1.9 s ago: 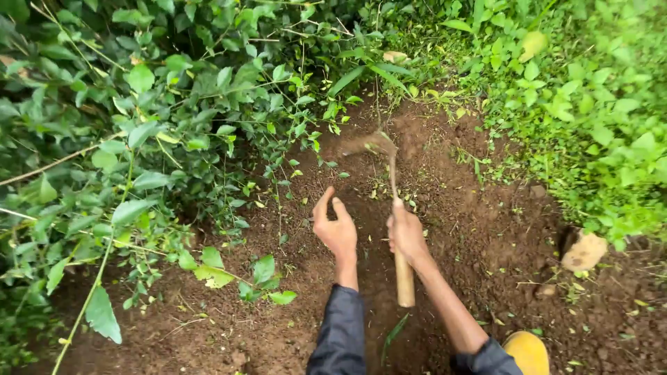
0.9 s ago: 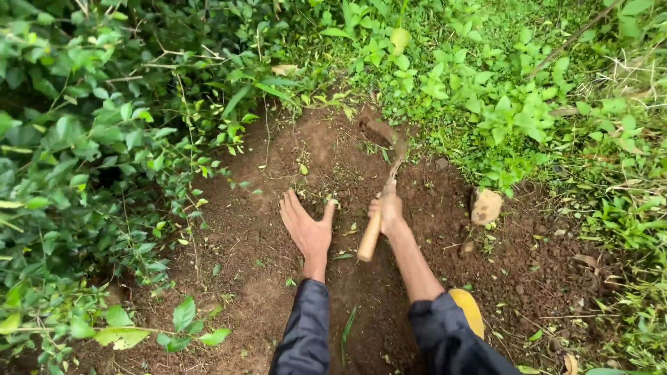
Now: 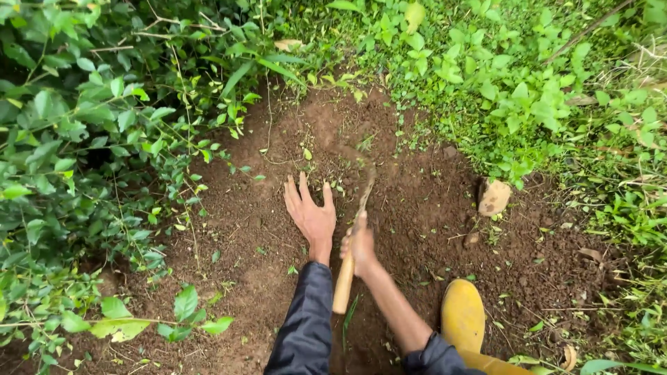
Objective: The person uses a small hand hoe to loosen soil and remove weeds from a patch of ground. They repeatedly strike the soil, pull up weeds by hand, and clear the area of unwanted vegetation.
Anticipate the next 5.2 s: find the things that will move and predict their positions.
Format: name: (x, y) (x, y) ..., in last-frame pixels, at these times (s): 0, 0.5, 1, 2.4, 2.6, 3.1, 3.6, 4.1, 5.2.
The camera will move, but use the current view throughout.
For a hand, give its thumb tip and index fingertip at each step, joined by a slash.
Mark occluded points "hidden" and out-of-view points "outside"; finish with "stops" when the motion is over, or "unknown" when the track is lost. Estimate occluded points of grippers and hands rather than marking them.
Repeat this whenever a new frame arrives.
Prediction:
small hand hoe with wooden handle: (361, 215) (399, 189) (361, 245) (389, 215) (400, 199) (348, 159) (372, 204) (398, 255) (377, 268)
clump of loose weeds and soil: hidden hidden (367, 183) (347, 210) (347, 211) (347, 211) (347, 211) (360, 216) (370, 215)
thin weed stem: (270, 115) (270, 115) (270, 115) (270, 115) (270, 115) (270, 115) (270, 115) (315, 143) (386, 177)
left hand: (327, 185)/(302, 173) (328, 187)/(303, 175) (325, 188)/(302, 175) (309, 175)/(298, 161) (317, 181)/(305, 167) (327, 192)/(321, 180) (308, 193)/(304, 177) (324, 163)/(322, 155) (355, 229)/(341, 204)
right hand: (364, 214)/(350, 232) (400, 186)/(385, 203) (364, 245)/(344, 264) (390, 213)/(396, 238) (400, 197)/(400, 224) (344, 154)/(349, 178) (371, 204)/(377, 226) (399, 259)/(411, 281) (376, 261)/(367, 285)

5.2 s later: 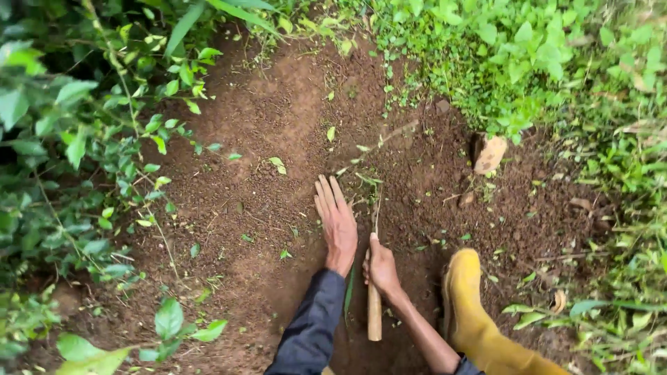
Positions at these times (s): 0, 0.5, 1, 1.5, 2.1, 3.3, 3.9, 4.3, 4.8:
small hand hoe with wooden handle: (374, 242) (366, 244) (376, 263) (408, 234) (395, 260) (508, 265) (394, 271) (437, 287) (393, 300)
clump of loose weeds and soil: (365, 187) (373, 180) (389, 205) (392, 213) (379, 210) (561, 194) (412, 210) (465, 240) (436, 254)
thin weed stem: (379, 144) (379, 144) (379, 144) (379, 144) hidden (606, 216) (535, 238) (495, 250) (473, 254)
left hand: (349, 203)/(331, 179) (355, 156)/(342, 135) (381, 205)/(369, 187) (358, 228)/(322, 225) (370, 209)/(337, 203) (469, 206)/(468, 192) (369, 218)/(348, 203) (387, 231)/(383, 219) (411, 249)/(402, 227)
right hand: (373, 234)/(365, 260) (366, 236)/(354, 259) (374, 254)/(367, 280) (410, 231)/(402, 253) (392, 256)/(391, 282) (514, 251)/(496, 268) (393, 264)/(382, 291) (438, 286)/(418, 299) (399, 297)/(377, 311)

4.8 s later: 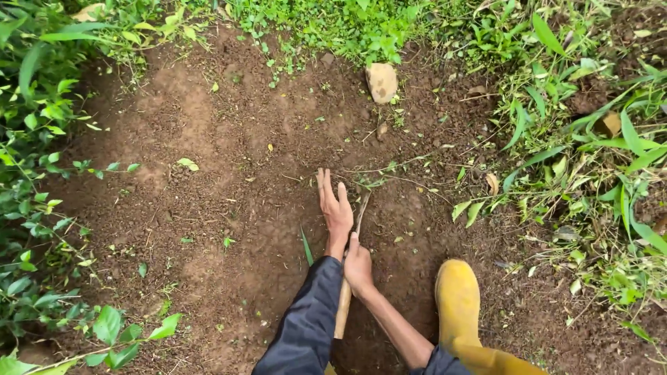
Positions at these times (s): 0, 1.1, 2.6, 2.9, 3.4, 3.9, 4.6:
small hand hoe with wooden handle: (353, 242) (375, 216) (397, 198) (384, 219) (399, 205) (374, 246) (535, 157)
clump of loose weeds and soil: (369, 182) (374, 171) (388, 146) (374, 169) (361, 161) (362, 179) outside
thin weed stem: (396, 167) (370, 142) (364, 163) (364, 163) (364, 163) (364, 163) hidden
left hand: (341, 185)/(328, 170) (353, 149)/(352, 147) (349, 182)/(320, 176) (358, 181)/(327, 172) (355, 180)/(324, 171) (345, 178)/(320, 174) outside
right hand: (356, 236)/(343, 258) (369, 222)/(378, 235) (395, 194)/(386, 213) (380, 217)/(380, 236) (393, 204)/(393, 220) (372, 235)/(365, 255) (541, 143)/(526, 156)

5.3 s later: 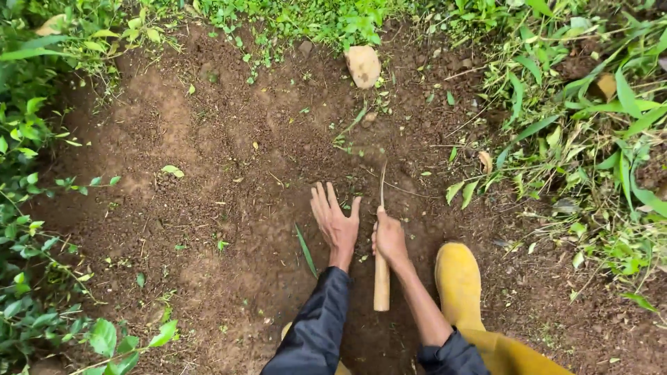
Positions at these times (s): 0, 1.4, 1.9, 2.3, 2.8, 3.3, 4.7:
small hand hoe with wooden handle: (381, 219) (384, 226) (412, 217) (450, 181) (392, 210) (396, 201) (384, 121)
left hand: (359, 199)/(328, 183) (333, 192)/(302, 190) (390, 128)/(365, 108) (411, 106)/(406, 81) (369, 199)/(367, 181) (327, 176)/(317, 157) (336, 162)/(320, 161)
right hand: (380, 210)/(372, 231) (379, 222)/(381, 242) (408, 198)/(402, 219) (447, 175)/(440, 190) (388, 199)/(380, 219) (394, 192)/(385, 212) (378, 125)/(370, 131)

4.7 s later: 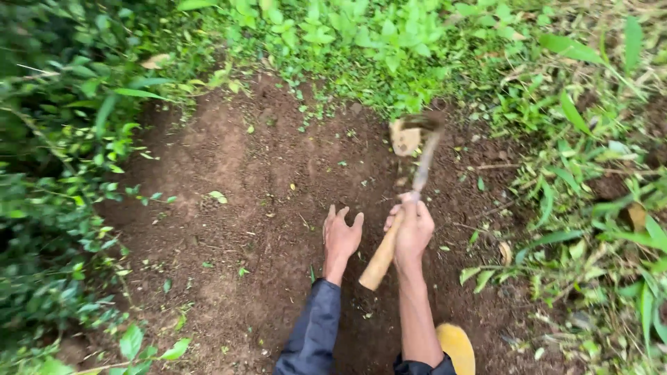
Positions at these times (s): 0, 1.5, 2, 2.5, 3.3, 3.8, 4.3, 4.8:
small hand hoe with wooden handle: (414, 196) (354, 253) (233, 258) (280, 253) (275, 205) (301, 169) (299, 156) (321, 153)
left hand: (362, 216)/(348, 209) (284, 272)/(277, 259) (121, 327)/(121, 307) (172, 270)/(184, 262) (191, 234)/(200, 233) (274, 183)/(259, 177) (289, 110)/(284, 119) (265, 91)/(253, 73)
right hand: (407, 199)/(399, 201) (353, 255)/(342, 267) (231, 257)/(226, 278) (279, 250)/(276, 268) (271, 198)/(277, 218) (299, 165)/(292, 183) (297, 152)/(292, 171) (318, 157)/(319, 173)

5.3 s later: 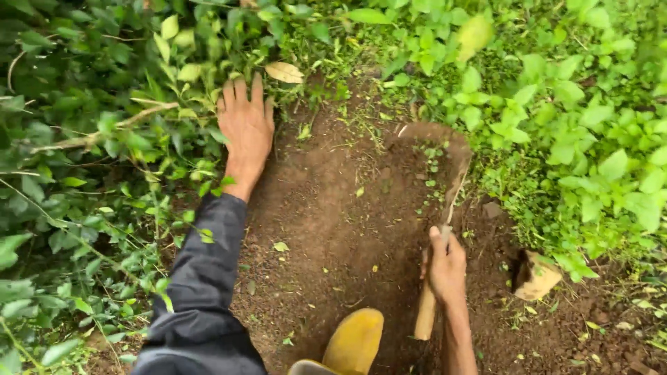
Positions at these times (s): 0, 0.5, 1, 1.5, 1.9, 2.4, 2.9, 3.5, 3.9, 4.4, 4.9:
small hand hoe with wooden handle: (446, 227) (360, 86) (411, 100) (332, 57) (392, 108) (395, 125) (407, 106) (391, 174) (371, 186) (333, 181) (399, 209)
pale dry leaf: (283, 72) (283, 72) (283, 72) (283, 72) (283, 72) (283, 72) (283, 72) (283, 72) (283, 72) (283, 72) (342, 226)
left hand: (271, 100)/(256, 76) (270, 116)/(267, 105) (274, 125)/(273, 107) (281, 127)/(277, 117) (280, 126)/(273, 112) (302, 129)/(282, 104) (411, 214)/(394, 176) (409, 258)/(391, 240) (389, 273)/(384, 269) (377, 311)/(372, 304) (390, 367)/outside
right hand: (435, 230)/(427, 248) (342, 92)/(355, 111) (401, 108)/(411, 122) (312, 64)/(334, 55) (379, 122)/(402, 139) (375, 130)/(392, 145) (399, 97)/(398, 123) (386, 172)/(386, 187) (359, 195)/(381, 199) (309, 175)/(330, 198) (399, 212)/(421, 232)

